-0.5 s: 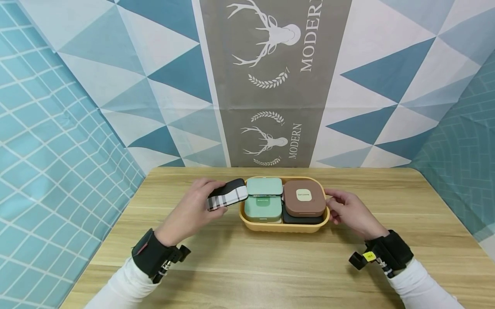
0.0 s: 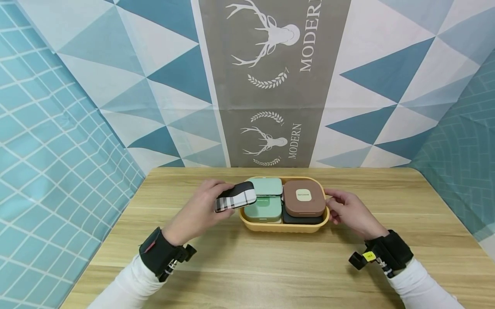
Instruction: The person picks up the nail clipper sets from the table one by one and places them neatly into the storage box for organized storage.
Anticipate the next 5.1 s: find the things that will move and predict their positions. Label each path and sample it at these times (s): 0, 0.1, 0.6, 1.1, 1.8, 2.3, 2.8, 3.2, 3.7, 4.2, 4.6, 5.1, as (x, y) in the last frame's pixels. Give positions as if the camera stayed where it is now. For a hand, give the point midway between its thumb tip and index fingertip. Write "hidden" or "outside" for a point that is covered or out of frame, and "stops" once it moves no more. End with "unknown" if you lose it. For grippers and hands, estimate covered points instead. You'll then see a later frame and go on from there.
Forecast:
black and white plaid nail clipper case: (237, 197) (239, 197) (246, 201) (251, 203) (259, 207) (263, 207) stops
left hand: (229, 200) (230, 201) (237, 204) (244, 206) (252, 210) (255, 211) stops

